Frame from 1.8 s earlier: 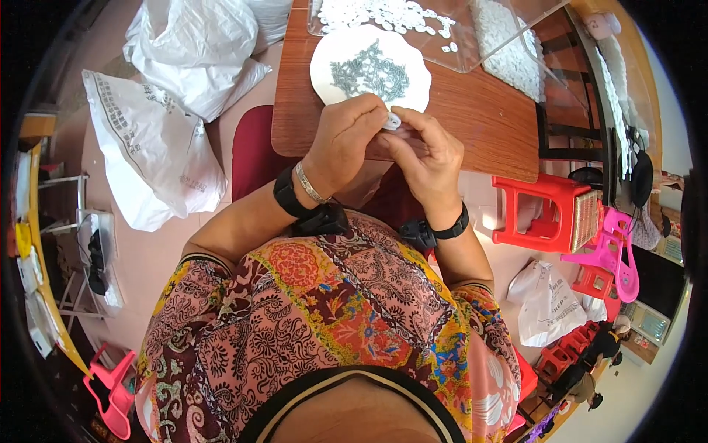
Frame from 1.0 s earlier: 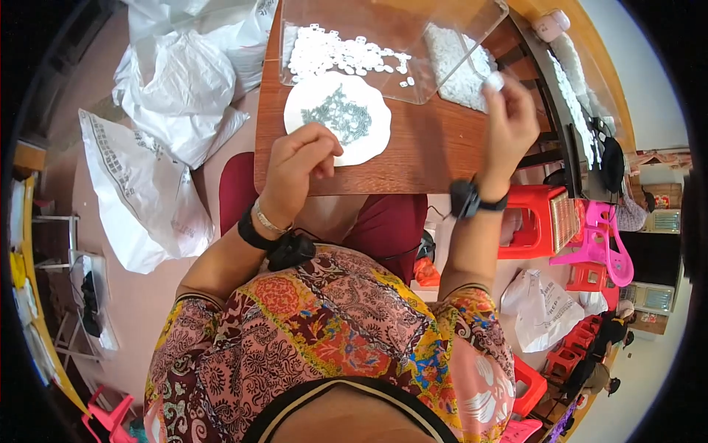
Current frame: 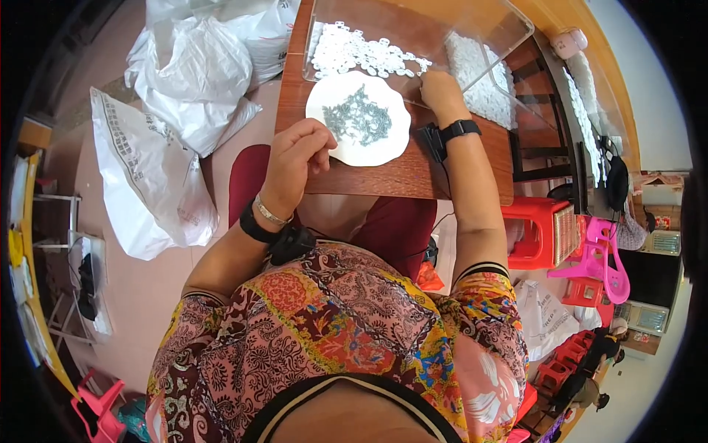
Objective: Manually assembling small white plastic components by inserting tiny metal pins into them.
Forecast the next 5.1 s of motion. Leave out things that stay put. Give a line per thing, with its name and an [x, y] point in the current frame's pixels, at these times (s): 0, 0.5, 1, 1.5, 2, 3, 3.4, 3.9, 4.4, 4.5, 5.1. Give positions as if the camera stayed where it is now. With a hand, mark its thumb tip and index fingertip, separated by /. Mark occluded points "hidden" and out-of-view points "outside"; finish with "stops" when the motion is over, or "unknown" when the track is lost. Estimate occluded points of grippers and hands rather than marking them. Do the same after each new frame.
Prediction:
small white plastic ring piece: hidden hidden hidden hidden [371, 145] [337, 146] [332, 144] [334, 144] [339, 145] stops
left hand: [318, 131]/[329, 147] [318, 130]/[329, 144] [318, 131]/[327, 145] [318, 132]/[328, 147] [359, 149]/[366, 162] [331, 145]/[332, 157] [327, 145]/[327, 155] [329, 145]/[330, 155] [336, 147]/[336, 158] stops
right hand: [425, 80]/[427, 83] [418, 86]/[410, 69] [418, 85]/[425, 84] [426, 87]/[424, 83] [379, 144]/[376, 136] [369, 127]/[374, 119] [369, 122]/[371, 118] [366, 120]/[371, 118] [379, 120]/[377, 116] [381, 120]/[376, 116] [378, 117]/[387, 125]

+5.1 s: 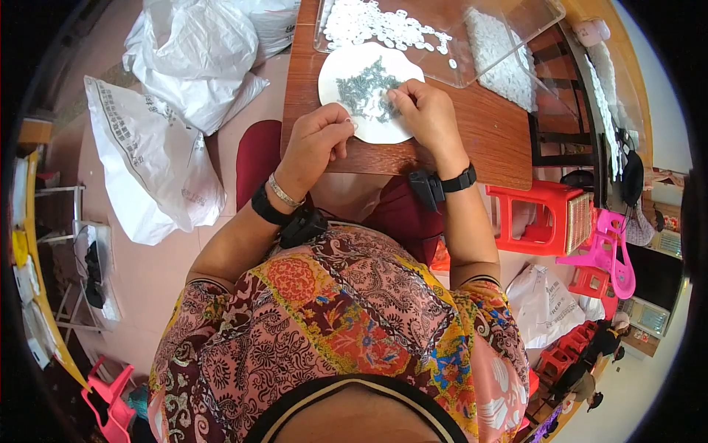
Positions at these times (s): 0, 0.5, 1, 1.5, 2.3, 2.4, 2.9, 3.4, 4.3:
small white plastic ring piece: [353, 122] [366, 113] [386, 122] [385, 126] [378, 122] [380, 123] [377, 133] [366, 118] [359, 119]
tiny metal pin: hidden [394, 95] [391, 118] [389, 122] [392, 115] [384, 118] [380, 130] hidden hidden
left hand: [350, 124]/[349, 136] [366, 118]/[364, 128] [383, 126]/[378, 134] [384, 130]/[379, 139] [374, 129]/[369, 135] [375, 129]/[369, 135] [377, 136]/[368, 139] [364, 125]/[359, 134] [358, 123]/[354, 137]
right hand: [394, 91]/[403, 99] [398, 95]/[398, 108] [397, 116]/[399, 126] [396, 120]/[401, 130] [400, 117]/[390, 117] [395, 120]/[388, 119] [387, 127]/[394, 135] [419, 71]/[417, 75] [427, 57]/[430, 57]

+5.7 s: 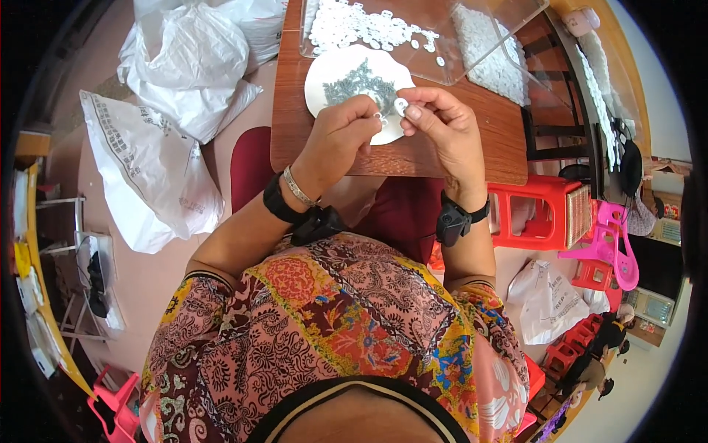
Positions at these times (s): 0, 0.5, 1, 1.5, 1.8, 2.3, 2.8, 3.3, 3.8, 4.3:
white oval plastic shell: [400, 106] [407, 102] [397, 108] [403, 111] [402, 112] [394, 119] [392, 126] [384, 131] [384, 140] [568, 49]
left hand: [379, 122]/[374, 133] [385, 117]/[378, 128] [383, 120]/[376, 131] [386, 124]/[379, 130] [386, 124]/[378, 131] [384, 125]/[378, 133] [384, 125]/[383, 143] [375, 121]/[378, 139] [374, 132]/[371, 149] [365, 120]/[372, 140]
right hand: [411, 111]/[402, 96] [416, 106]/[407, 92] [407, 109]/[398, 96] [409, 114]/[402, 102] [411, 113]/[404, 102] [403, 123]/[397, 109] [391, 142]/[390, 116] [379, 140]/[380, 116] [381, 143]/[381, 130] [568, 55]/[579, 52]

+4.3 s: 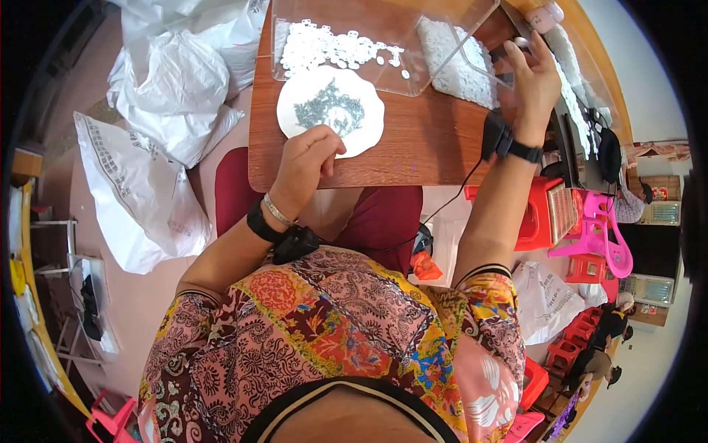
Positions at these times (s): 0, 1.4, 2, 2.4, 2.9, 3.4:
small white plastic ring piece: hidden [404, 43] [371, 75] [351, 88] [345, 96] [341, 94]
left hand: [331, 138]/[340, 155] [322, 81]/[329, 95] [331, 89]/[338, 101] [347, 99]/[349, 112] [336, 88]/[340, 101] [335, 95]/[334, 108]
right hand: [521, 48]/[532, 43] [401, 44]/[400, 39] [377, 70]/[371, 64] [355, 90]/[349, 78] [348, 100]/[348, 93] [356, 103]/[349, 96]

